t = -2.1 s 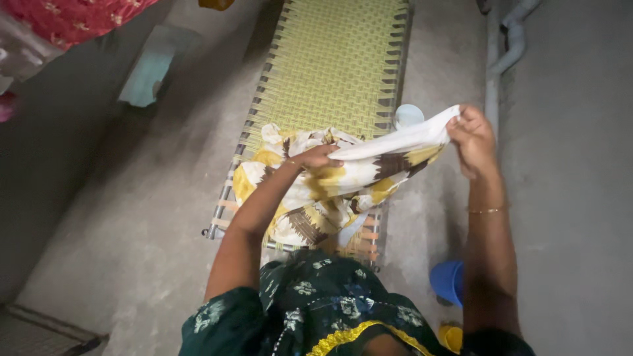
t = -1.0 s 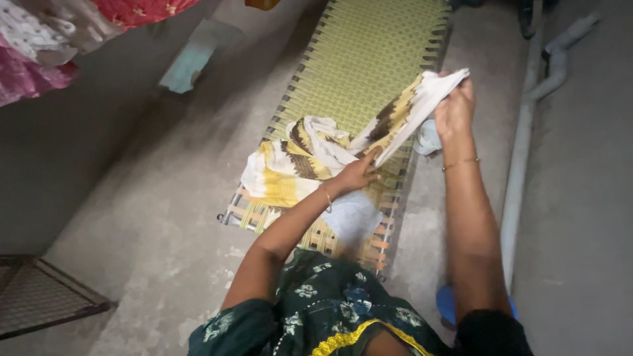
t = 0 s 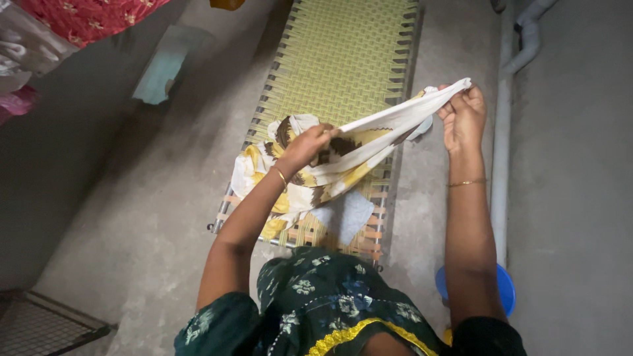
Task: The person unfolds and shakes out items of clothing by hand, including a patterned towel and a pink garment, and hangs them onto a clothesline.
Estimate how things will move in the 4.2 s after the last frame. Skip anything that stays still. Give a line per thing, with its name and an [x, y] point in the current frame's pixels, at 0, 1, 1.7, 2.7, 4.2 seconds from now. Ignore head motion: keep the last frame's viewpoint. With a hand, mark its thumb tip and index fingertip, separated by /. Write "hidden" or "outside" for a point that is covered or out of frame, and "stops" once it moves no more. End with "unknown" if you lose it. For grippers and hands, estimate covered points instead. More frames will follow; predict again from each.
white, yellow and brown striped towel: [326, 168] [317, 155] [317, 155] [337, 157] [321, 156]
left hand: [333, 134]/[334, 125] [360, 155]/[359, 144] [360, 161]/[362, 148] [309, 109]/[307, 104] [361, 166]/[348, 139]
right hand: [455, 91]/[459, 81] [460, 97]/[463, 85] [462, 103]/[465, 90] [461, 101]/[463, 96] [468, 116]/[467, 112]

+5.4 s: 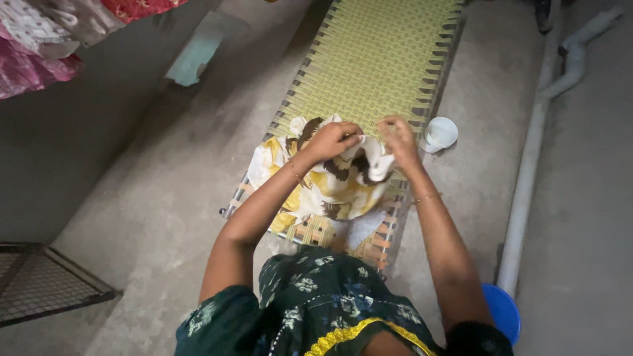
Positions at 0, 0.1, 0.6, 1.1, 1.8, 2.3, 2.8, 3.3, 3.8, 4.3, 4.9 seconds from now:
white, yellow and brown striped towel: [321, 183] [320, 183] [333, 178] [352, 159] [353, 168] [352, 170] stops
left hand: [358, 139]/[359, 136] [361, 138]/[360, 134] [339, 152]/[335, 151] [288, 129]/[287, 123] [306, 161]/[302, 155] [299, 151]/[296, 141] [299, 149]/[300, 142] [301, 146]/[300, 137] [304, 145]/[300, 138] [307, 150]/[304, 144] [297, 150]/[300, 147]
right hand: [386, 130]/[385, 124] [366, 137]/[366, 126] [393, 130]/[396, 123] [461, 97]/[467, 94] [458, 94]/[462, 94] [456, 110]/[460, 111] [456, 112]/[458, 113] [451, 116]/[455, 117] stops

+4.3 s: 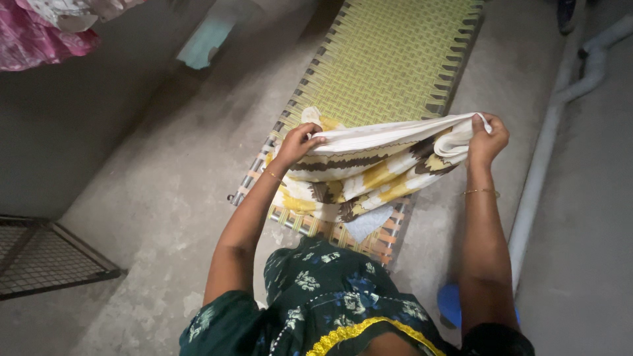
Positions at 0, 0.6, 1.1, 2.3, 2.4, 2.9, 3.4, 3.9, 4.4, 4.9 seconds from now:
white, yellow and brown striped towel: [368, 166] [367, 167] [368, 169] [369, 171] [369, 171] [369, 172] [366, 170] [367, 167] [331, 178] [369, 153]
left hand: [324, 140]/[321, 134] [314, 140]/[317, 137] [320, 165]/[321, 154] [318, 165]/[317, 158] [319, 167]/[317, 161] [317, 165]/[314, 160] [306, 145]/[302, 142] [306, 139]/[306, 138] [362, 134]/[363, 129] [317, 150]/[310, 145]
right hand: [475, 116]/[477, 116] [473, 117]/[476, 117] [479, 114]/[482, 116] [474, 117]/[477, 118] [474, 119]/[477, 119] [473, 119]/[476, 119] [472, 119]/[476, 118] [471, 117]/[476, 114] [363, 141]/[363, 133] [463, 60]/[467, 62]

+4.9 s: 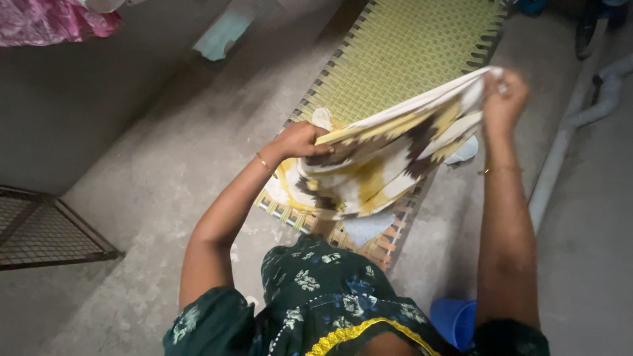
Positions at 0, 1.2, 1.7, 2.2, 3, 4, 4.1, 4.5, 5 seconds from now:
white, yellow and brown striped towel: [381, 158] [386, 118] [384, 142] [385, 151] [383, 155] [362, 164] [355, 166] [340, 183] [335, 191]
left hand: [330, 151]/[323, 145] [255, 78]/[247, 79] [271, 120]/[269, 110] [268, 125]/[272, 121] [257, 134]/[269, 132] [310, 155]/[315, 136] [326, 158]/[333, 144] [363, 151]/[369, 149] [367, 155]/[372, 156]
right hand: [484, 75]/[487, 77] [569, 22]/[560, 29] [542, 56]/[538, 60] [532, 72]/[528, 74] [526, 81]/[525, 84] [422, 78]/[427, 70] [409, 83]/[409, 76] [374, 136]/[370, 130] [373, 161]/[377, 151]

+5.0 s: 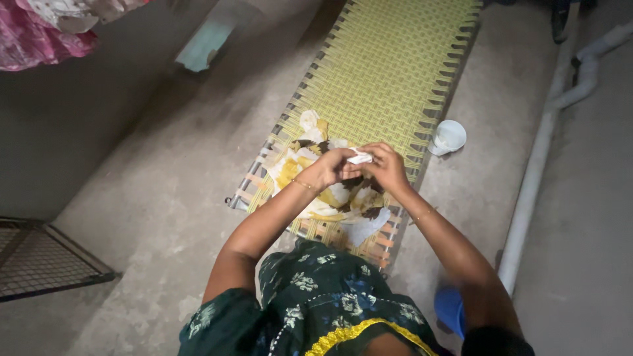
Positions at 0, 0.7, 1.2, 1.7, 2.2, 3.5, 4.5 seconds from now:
white, yellow and brown striped towel: [326, 193] [349, 157] [407, 140] [379, 149] [341, 169] [361, 132] [395, 71]
left hand: [355, 154]/[361, 155] [364, 201]/[380, 183] [349, 162]/[346, 150] [273, 126]/[275, 116] [245, 107]/[248, 105] [275, 183]/[266, 181] [292, 121]/[294, 105]
right hand: [361, 160]/[364, 150] [433, 88]/[437, 74] [595, 49]/[622, 25] [549, 74]/[551, 74] [435, 163]/[436, 153] [413, 229]/[416, 220] [432, 169]/[428, 153]

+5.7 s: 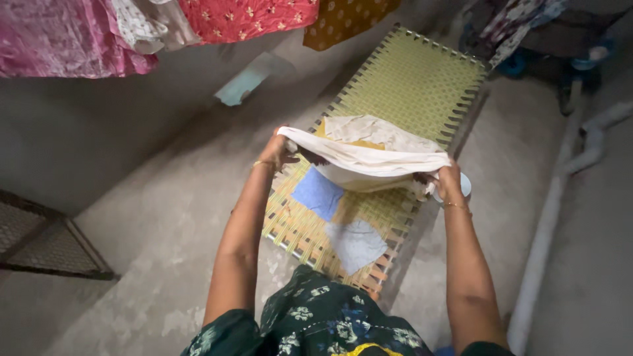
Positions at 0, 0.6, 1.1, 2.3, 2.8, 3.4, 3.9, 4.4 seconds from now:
white, yellow and brown striped towel: [366, 156] [381, 124] [355, 82] [200, 21] outside outside outside outside
left hand: [288, 133]/[290, 126] [296, 40]/[304, 38] [286, 36]/[270, 17] outside outside outside outside outside
right hand: [439, 156]/[432, 152] [487, 93]/[483, 87] [461, 52]/[456, 47] outside outside outside outside outside

